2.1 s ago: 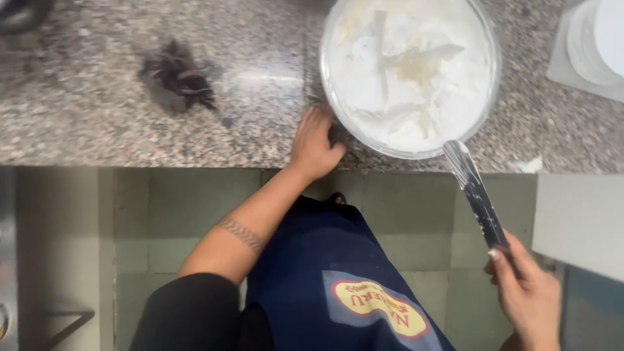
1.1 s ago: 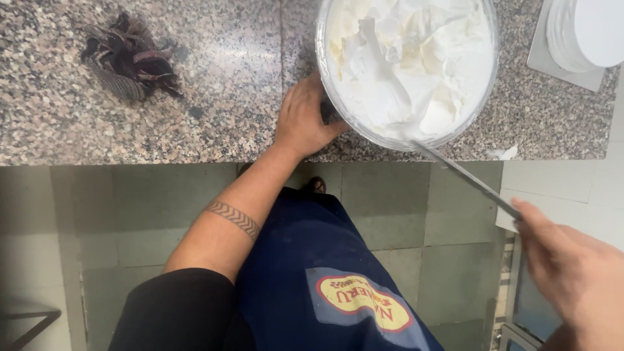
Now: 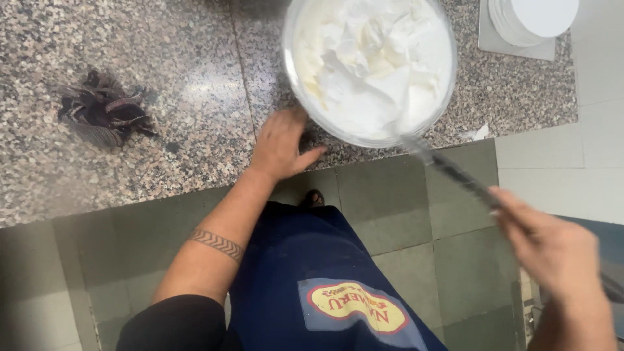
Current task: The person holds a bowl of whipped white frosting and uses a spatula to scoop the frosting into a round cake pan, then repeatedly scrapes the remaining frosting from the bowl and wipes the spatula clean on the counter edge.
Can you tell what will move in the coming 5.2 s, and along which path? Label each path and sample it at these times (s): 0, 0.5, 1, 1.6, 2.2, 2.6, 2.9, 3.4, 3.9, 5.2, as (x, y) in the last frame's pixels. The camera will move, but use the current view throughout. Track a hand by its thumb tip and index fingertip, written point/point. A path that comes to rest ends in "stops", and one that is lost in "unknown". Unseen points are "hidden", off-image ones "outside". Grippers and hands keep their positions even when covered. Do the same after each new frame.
long metal spatula with black handle: (487, 197) (486, 201) (445, 200) (468, 202) (488, 201) (477, 198) (465, 192) (506, 194) (511, 200) (463, 201)
round pan of white whipped frosting on a turntable: (370, 60) (378, 60) (379, 59) (380, 56) (386, 62) (390, 66) (398, 63) (407, 65) (404, 60) (399, 70)
left hand: (322, 148)/(305, 108) (316, 142)/(302, 99) (314, 142)/(303, 100) (313, 140)/(301, 100) (318, 135)/(306, 95) (318, 139)/(309, 99) (328, 151)/(327, 112) (325, 145)/(325, 99) (321, 140)/(318, 90) (342, 133)/(333, 104)
right hand: (495, 220)/(495, 192) (493, 216)/(493, 194) (458, 212)/(452, 188) (476, 219)/(476, 194) (501, 216)/(504, 193) (482, 212)/(484, 190) (472, 212)/(473, 185) (518, 213)/(515, 187) (515, 216)/(516, 193) (473, 215)/(474, 190)

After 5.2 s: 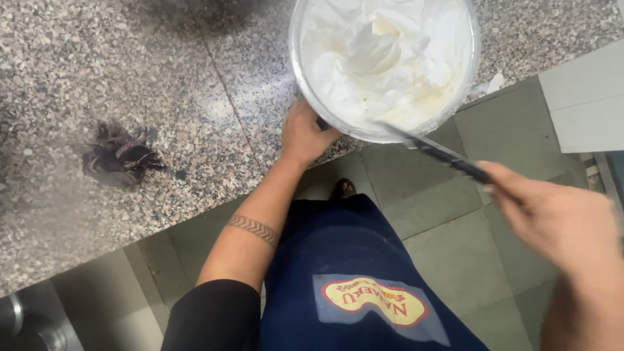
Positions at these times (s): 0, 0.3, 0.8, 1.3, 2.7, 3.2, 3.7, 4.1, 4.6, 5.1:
long metal spatula with black handle: (478, 174) (496, 171) (453, 175) (448, 176) (530, 175) (488, 193) (461, 181) (440, 209) (432, 202) (490, 118)
round pan of white whipped frosting on a turntable: (384, 49) (383, 51) (403, 53) (400, 49) (388, 62) (383, 67) (389, 62) (385, 62) (374, 63) (373, 40)
left hand: (341, 127)/(326, 101) (348, 134)/(311, 91) (341, 125)/(311, 85) (304, 90)/(319, 98) (336, 136)/(308, 92) (338, 137)/(310, 95) (337, 136)/(313, 94) (333, 137)/(311, 96) (330, 137)/(314, 104) (323, 122)/(310, 96)
right hand: (492, 186)/(488, 160) (504, 185)/(502, 160) (469, 189)/(470, 164) (463, 191)/(462, 164) (563, 194)/(553, 196) (509, 210)/(500, 189) (482, 198)/(474, 168) (461, 221)/(452, 190) (453, 217)/(439, 191) (473, 142)/(490, 121)

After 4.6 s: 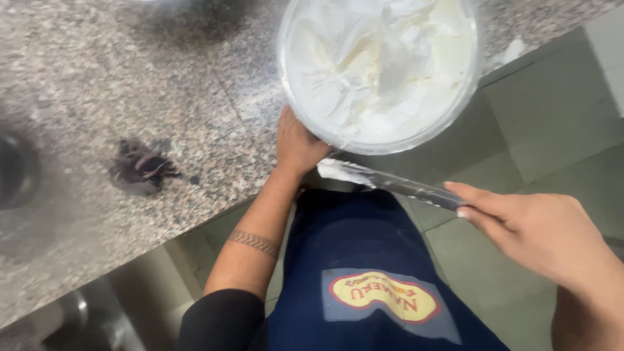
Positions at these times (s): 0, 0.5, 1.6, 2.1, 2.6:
long metal spatula with black handle: (441, 198) (509, 103) (489, 176) (538, 142) (521, 114)
round pan of white whipped frosting on a turntable: (379, 55) (378, 29) (370, 30) (369, 25) (377, 39)
left hand: (336, 133)/(319, 100) (330, 118)/(316, 92) (326, 123)/(318, 102) stops
right hand: (463, 214)/(449, 186) (490, 130)/(509, 107) (493, 194)/(482, 181) (546, 155)/(554, 132) (505, 142)/(521, 119)

